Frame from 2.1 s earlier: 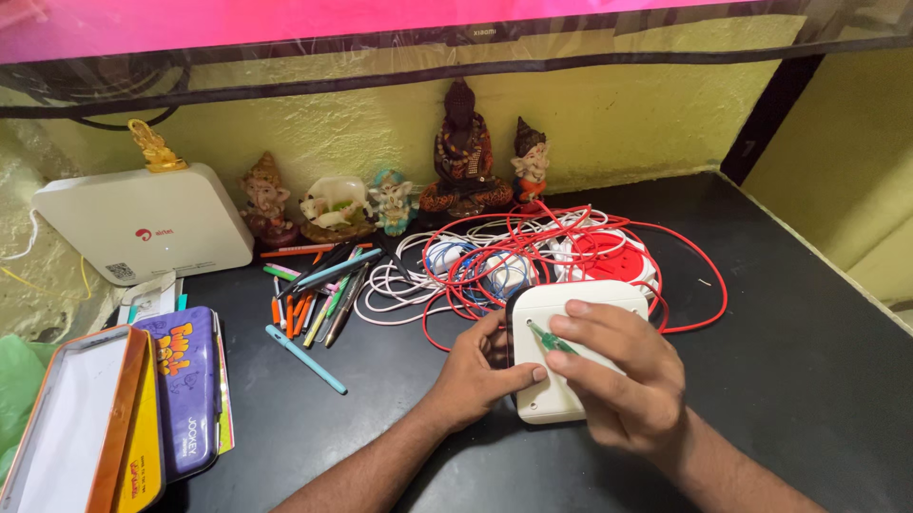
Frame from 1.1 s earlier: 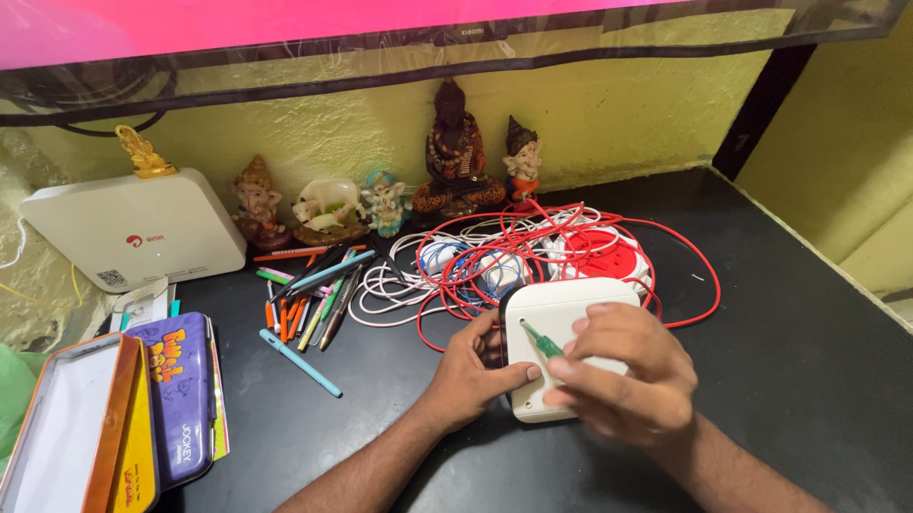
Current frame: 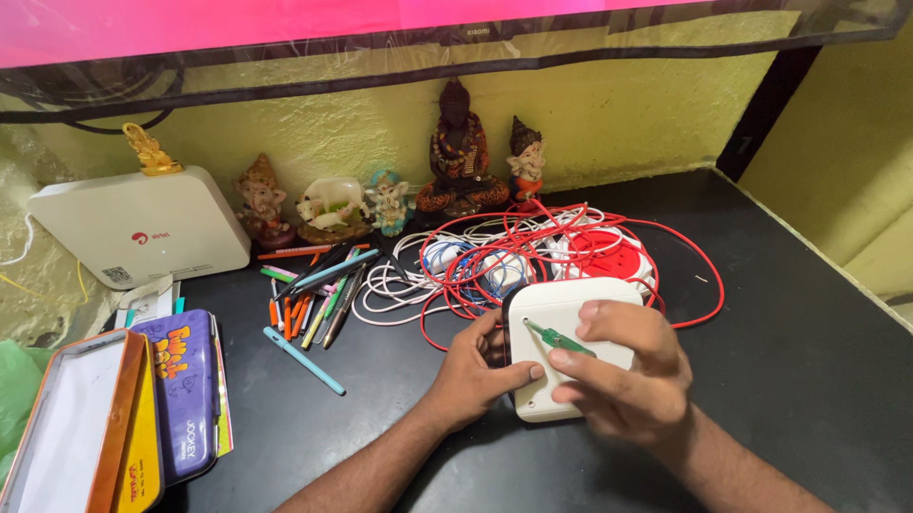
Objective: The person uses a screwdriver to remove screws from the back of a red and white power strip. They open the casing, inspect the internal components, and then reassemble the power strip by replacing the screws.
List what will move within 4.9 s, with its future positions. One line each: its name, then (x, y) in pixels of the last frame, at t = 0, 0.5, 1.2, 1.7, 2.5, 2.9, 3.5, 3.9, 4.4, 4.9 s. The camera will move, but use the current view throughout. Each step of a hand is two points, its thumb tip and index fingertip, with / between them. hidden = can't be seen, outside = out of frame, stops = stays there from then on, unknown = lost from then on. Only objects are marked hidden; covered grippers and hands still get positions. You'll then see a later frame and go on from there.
red and white square power strip: (573, 349) (575, 352) (572, 348) (560, 330) (505, 351) (546, 331) (546, 316) (539, 328) (556, 336) (524, 315)
green screwdriver: (561, 341) (549, 335) (718, 231) (639, 285) hidden hidden hidden hidden hidden (611, 310)
left hand: (537, 370)/(531, 318) (539, 373)/(533, 323) (532, 368)/(525, 322) (517, 360)/(511, 308) (409, 294)/(471, 282) (382, 289)/(436, 267) (364, 281)/(419, 255) (428, 286)/(484, 266) (520, 368)/(531, 318) (497, 344)/(499, 297)
right hand: (554, 381)/(560, 351) (569, 349)/(569, 342) (714, 236)/(719, 196) (623, 304)/(601, 280) (553, 376)/(527, 362) (555, 366)/(549, 359) (556, 348)/(552, 348) (572, 357)/(589, 330) (599, 322)/(595, 250) (560, 325)/(582, 252)

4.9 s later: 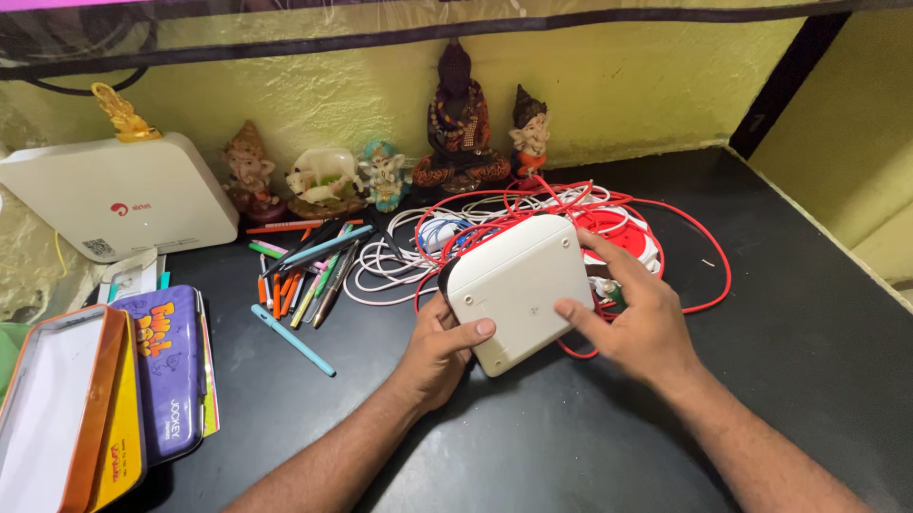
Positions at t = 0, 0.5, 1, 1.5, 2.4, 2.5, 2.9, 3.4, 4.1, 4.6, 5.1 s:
red and white square power strip: (519, 295) (541, 306) (523, 343) (534, 343) (540, 353) (540, 353) (537, 347) (529, 339) (530, 329) stops
green screwdriver: (611, 291) (571, 331) (569, 336) (567, 342) (577, 339) (578, 339) (581, 343) hidden hidden hidden hidden
left hand: (490, 325)/(493, 276) (529, 354)/(515, 267) (525, 444)/(528, 281) (541, 441)/(528, 267) (531, 444)/(537, 287) (524, 439)/(533, 286) (526, 441)/(530, 281) (519, 417)/(501, 260) (531, 415)/(490, 240) (537, 417)/(489, 247) (530, 407)/(486, 247)
right hand: (556, 306)/(582, 229) (525, 400)/(589, 228) (540, 443)/(548, 273) (568, 462)/(552, 260) (567, 437)/(539, 273) (569, 431)/(541, 273) (572, 437)/(539, 270) (549, 461)/(555, 262) (552, 423)/(557, 250) (558, 416)/(550, 254) (555, 410)/(550, 253)

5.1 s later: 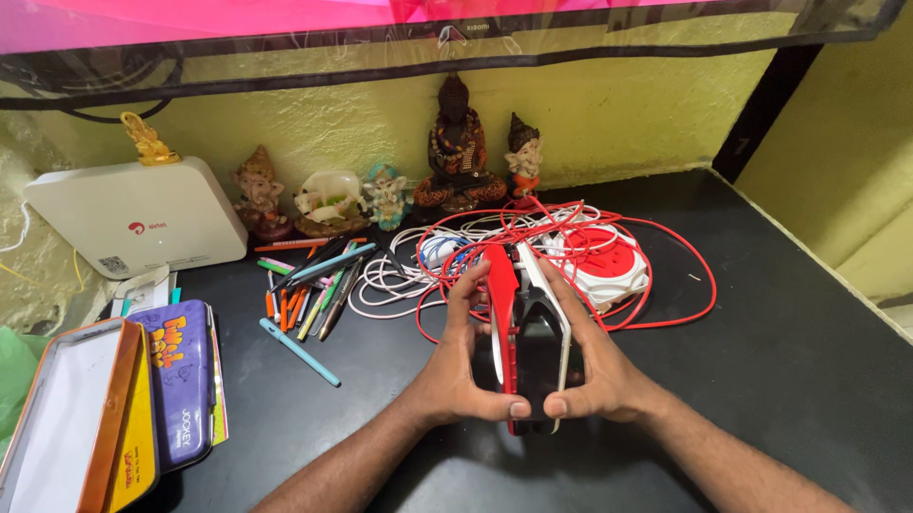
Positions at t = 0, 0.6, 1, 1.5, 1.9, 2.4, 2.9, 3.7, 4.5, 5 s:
red and white square power strip: (525, 335) (516, 333) (543, 344) (546, 347) (540, 356) (541, 354) (541, 360) (529, 333) (540, 330) (531, 325)
green screwdriver: hidden (566, 391) (595, 362) (589, 343) (577, 361) (589, 352) (587, 362) (594, 314) (627, 298) (658, 332)
left hand: (525, 410)/(484, 260) (478, 291)/(542, 325) (564, 384)/(564, 317) (562, 433)/(507, 295) (547, 441)/(522, 278) (541, 439)/(513, 287) (536, 448)/(531, 295) (502, 361)/(516, 303) (512, 365)/(512, 312) (505, 354)/(502, 312)
right hand: (548, 410)/(544, 266) (530, 445)/(526, 342) (548, 428)/(552, 276) (573, 417)/(548, 270) (569, 443)/(537, 292) (572, 438)/(556, 268) (569, 446)/(543, 289) (551, 346)/(577, 262) (590, 298)/(606, 231) (621, 314)/(621, 320)

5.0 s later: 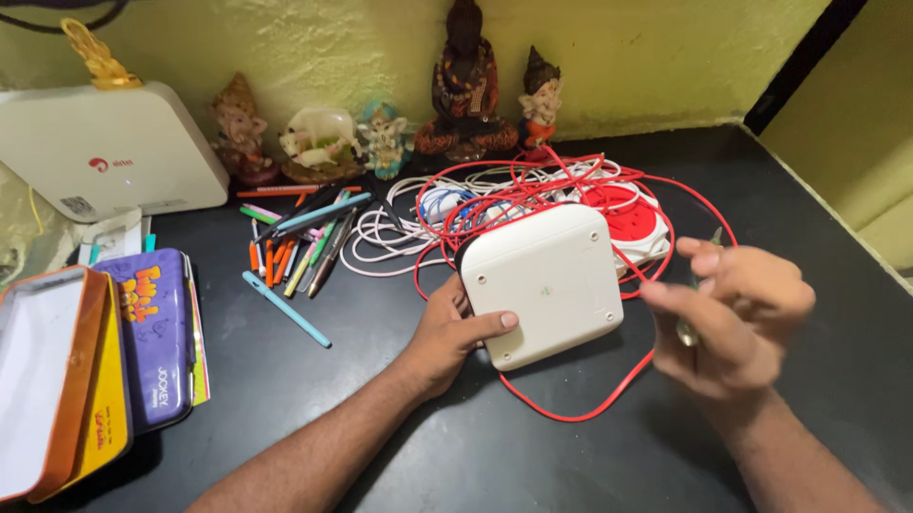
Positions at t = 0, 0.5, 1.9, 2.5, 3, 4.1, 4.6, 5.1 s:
red and white square power strip: (541, 288) (543, 295) (519, 287) (527, 299) (531, 300) (535, 300) (531, 282) (544, 287)
green screwdriver: (695, 306) (630, 311) (693, 314) (712, 315) (703, 309) (635, 290) (586, 302) (585, 309)
left hand: (512, 319)/(509, 272) (508, 324)/(510, 270) (476, 306)/(488, 262) (488, 322)/(499, 270) (501, 319)/(498, 271) (511, 312)/(503, 270) (505, 306)/(514, 252) (535, 342)/(519, 251)
right hand: (651, 283)/(653, 291) (621, 335)/(672, 318) (704, 336)/(773, 277) (726, 336)/(824, 310) (695, 323)/(769, 285) (585, 292)/(611, 239) (567, 344)/(578, 223) (557, 347)/(553, 237)

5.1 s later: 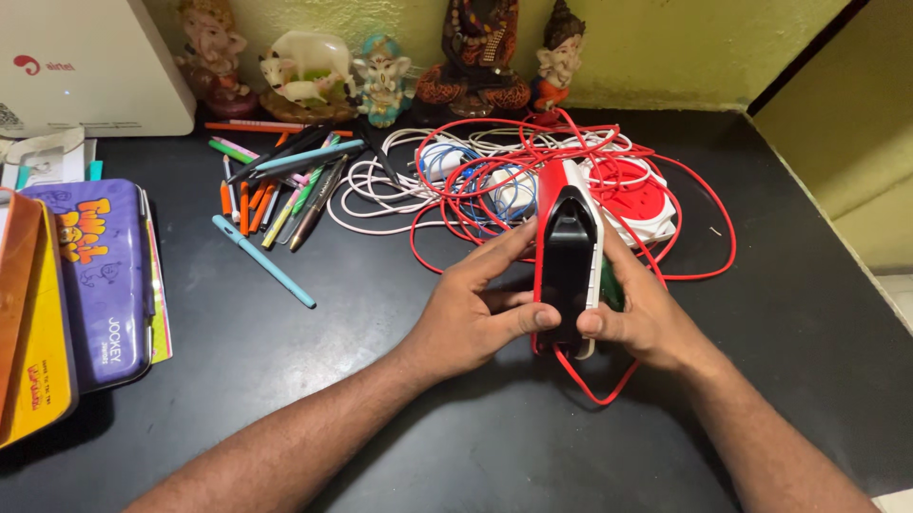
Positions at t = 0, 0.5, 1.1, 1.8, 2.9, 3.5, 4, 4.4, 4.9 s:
red and white square power strip: (568, 258) (567, 258) (555, 260) (543, 253) (532, 279) (528, 280) (518, 279) stops
green screwdriver: (611, 285) (613, 281) (597, 288) (604, 277) (637, 275) (636, 270) (650, 269) (652, 276) (652, 280)
left hand: (556, 317)/(543, 215) (547, 312)/(525, 210) (526, 291)/(511, 197) (506, 267)/(543, 207) (435, 218)/(494, 227) (433, 217)/(498, 230) (423, 213)/(492, 224) (418, 214)/(487, 221) (412, 213)/(491, 224)
right hand: (585, 325)/(575, 204) (596, 324)/(582, 201) (583, 314)/(559, 233) (549, 321)/(586, 203) (568, 290)/(612, 212) (600, 264)/(610, 214) (614, 262)/(613, 226) (608, 267)/(612, 230) (607, 271)/(616, 238)

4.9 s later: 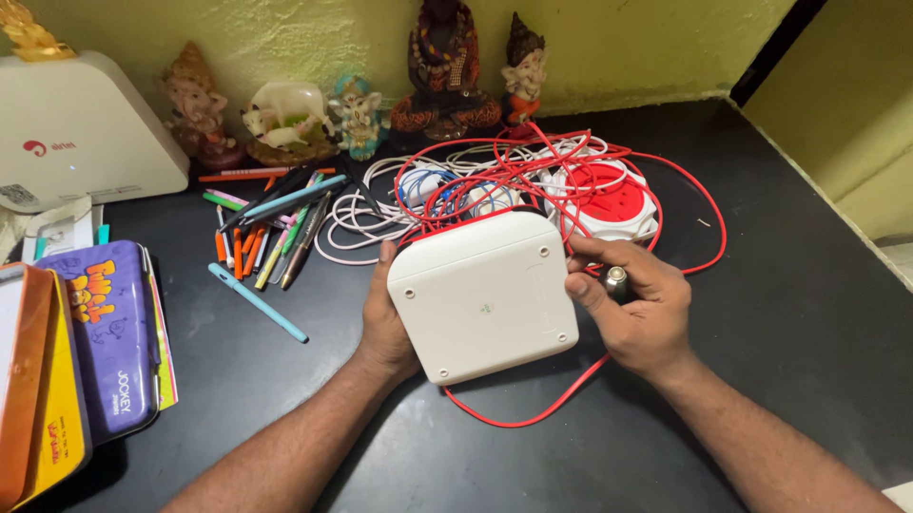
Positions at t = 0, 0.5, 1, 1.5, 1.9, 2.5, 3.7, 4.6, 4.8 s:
red and white square power strip: (484, 296) (501, 266) (539, 279) (526, 298) (508, 296) (533, 291) (499, 302) (500, 296) (524, 318)
green screwdriver: (616, 284) (595, 283) (599, 274) (603, 265) (606, 258) (571, 308) (546, 313) (564, 309) (574, 305)
left hand: (383, 246)/(463, 246) (411, 252)/(476, 238) (544, 337)/(505, 236) (501, 294)/(475, 213) (485, 281)/(454, 232) (537, 378)/(507, 239) (494, 369)/(459, 201) (498, 386)/(469, 203) (512, 428)/(512, 233)
right hand: (571, 280)/(578, 246) (541, 299)/(554, 221) (551, 354)/(536, 252) (610, 316)/(564, 223) (560, 271)/(576, 194) (522, 394)/(579, 211) (538, 421)/(535, 228) (543, 410)/(540, 222) (571, 432)/(565, 208)

